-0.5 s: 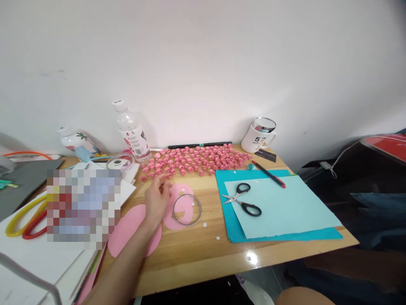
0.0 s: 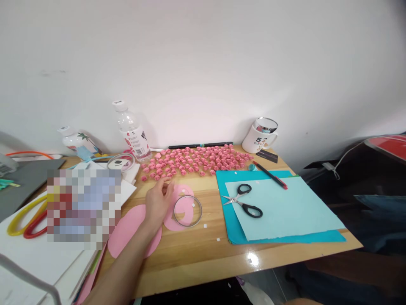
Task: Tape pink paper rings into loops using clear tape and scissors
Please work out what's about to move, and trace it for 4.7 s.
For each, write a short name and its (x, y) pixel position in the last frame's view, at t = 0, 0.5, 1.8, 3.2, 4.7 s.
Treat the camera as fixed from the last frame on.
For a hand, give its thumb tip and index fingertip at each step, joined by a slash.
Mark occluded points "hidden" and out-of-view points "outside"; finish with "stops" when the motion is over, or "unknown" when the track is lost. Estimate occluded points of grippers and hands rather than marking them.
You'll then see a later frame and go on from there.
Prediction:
left hand: (173, 183)/(172, 181) (174, 192)/(179, 188) (178, 199)/(184, 189) (185, 193)/(185, 192) (185, 186)/(183, 191)

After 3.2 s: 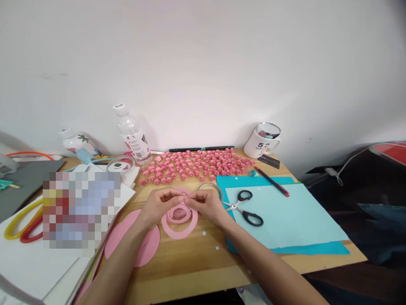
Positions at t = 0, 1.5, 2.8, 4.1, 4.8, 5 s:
right hand: (183, 201)/(186, 206) (187, 198)/(184, 194) (188, 198)/(186, 194) (189, 195)/(191, 190) stops

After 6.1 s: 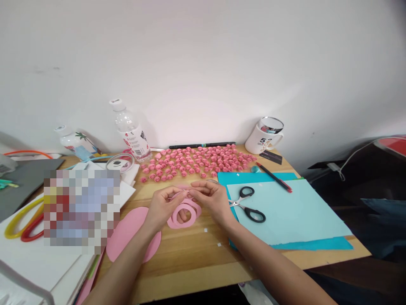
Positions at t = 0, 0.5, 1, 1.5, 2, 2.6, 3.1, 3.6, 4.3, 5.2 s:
right hand: (190, 191)/(192, 187) (190, 193)/(194, 186) (189, 195)/(191, 183) (190, 194)/(195, 186) (189, 197)/(195, 197) (191, 193)/(195, 194) (192, 192)/(192, 190) (192, 194)/(194, 190) (192, 190)/(193, 188) (192, 191)/(191, 190)

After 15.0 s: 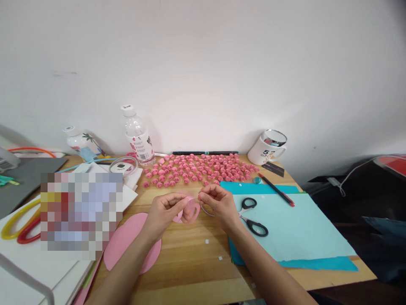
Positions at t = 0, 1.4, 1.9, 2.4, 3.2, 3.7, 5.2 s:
left hand: (189, 199)/(191, 205) (190, 200)/(189, 211) (189, 200)/(189, 211) (189, 201)/(191, 207) (190, 201)/(192, 208) (190, 201)/(192, 206) (189, 203)/(192, 196)

